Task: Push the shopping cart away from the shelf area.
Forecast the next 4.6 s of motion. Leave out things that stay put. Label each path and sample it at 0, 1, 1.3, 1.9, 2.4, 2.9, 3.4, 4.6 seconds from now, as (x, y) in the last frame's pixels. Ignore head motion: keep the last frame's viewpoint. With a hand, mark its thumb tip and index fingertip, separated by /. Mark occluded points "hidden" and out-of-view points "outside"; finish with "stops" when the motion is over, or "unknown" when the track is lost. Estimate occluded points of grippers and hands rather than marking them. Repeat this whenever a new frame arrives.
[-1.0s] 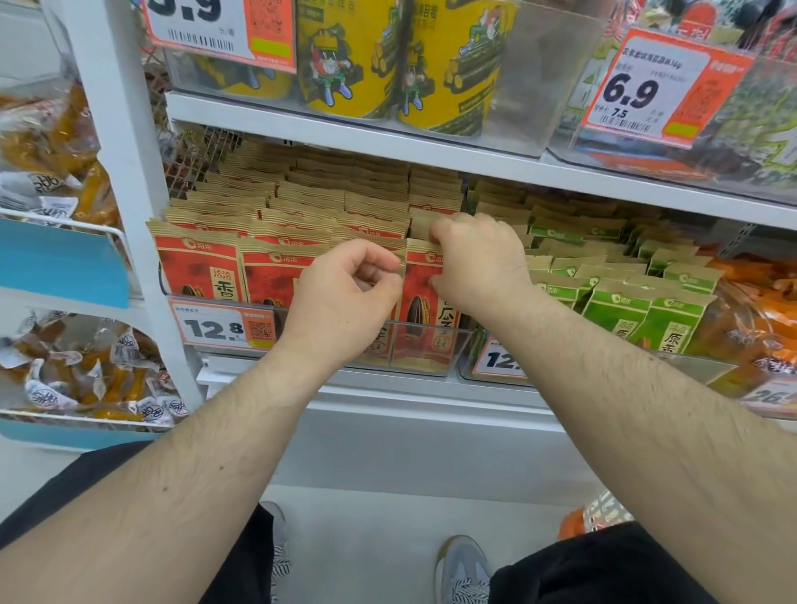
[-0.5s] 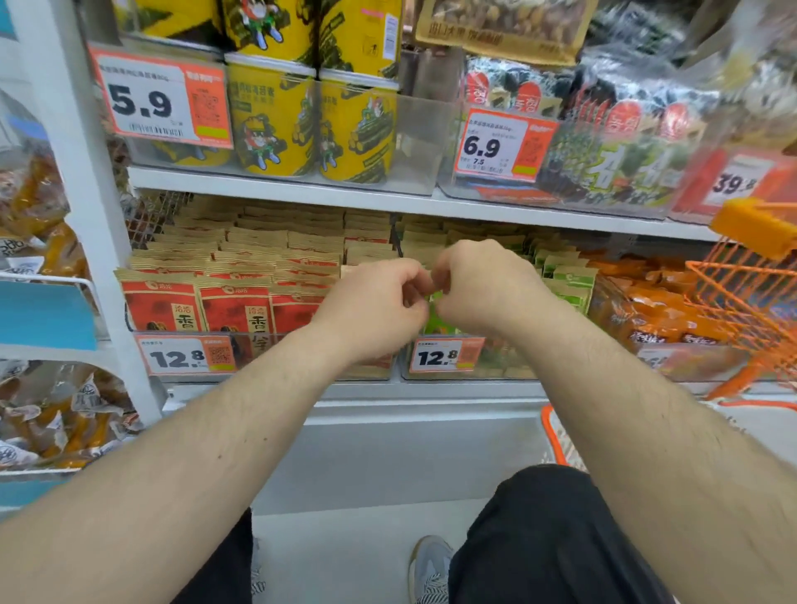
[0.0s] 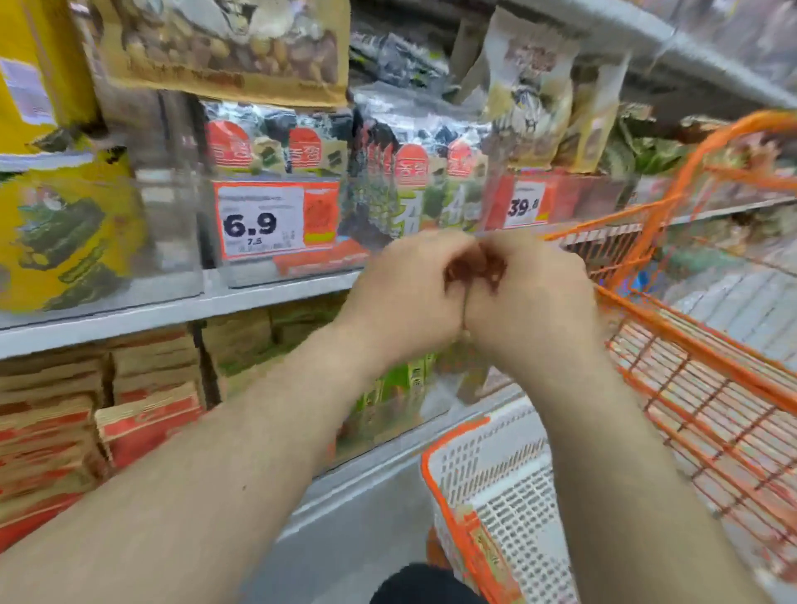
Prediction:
orange shopping cart: (691, 374) outside outside outside outside outside outside outside
left hand: (456, 289)/(482, 279) (705, 282)/(719, 293) outside outside (784, 143)/outside (792, 148)/(788, 152) outside outside
right hand: (475, 281)/(463, 260) (745, 288)/(757, 330) outside outside outside outside outside outside

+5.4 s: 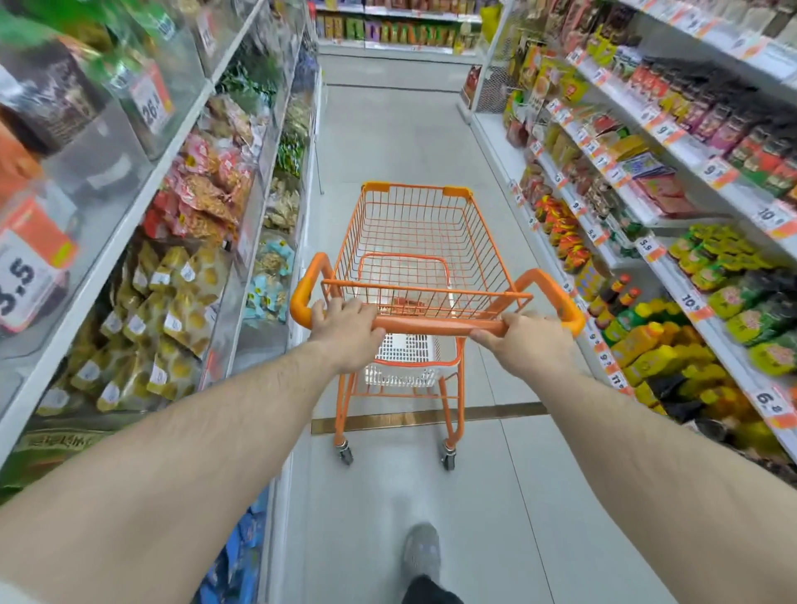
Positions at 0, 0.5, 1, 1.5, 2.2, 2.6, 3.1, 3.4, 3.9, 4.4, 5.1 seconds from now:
orange shopping cart: (411, 286) (413, 190) (403, 141) (372, 95) (368, 52) (368, 34) (355, 12) (347, 1) outside outside outside
left hand: (382, 323)/(373, 311) (382, 217)/(375, 224) (368, 158)/(365, 165) (351, 112)/(348, 119) (347, 63)/(347, 68) (349, 45)/(349, 50) (339, 21)/(339, 26) (333, 9)/(332, 15) (326, 7)/(333, 10) outside/(335, 2) outside
right hand: (470, 327)/(502, 331) (462, 220)/(476, 224) (443, 161)/(454, 164) (414, 111)/(424, 119) (398, 66)/(408, 73) (395, 45)/(403, 52) (380, 20)/(387, 26) (371, 10)/(378, 17) (371, 2)/(377, 4) outside outside

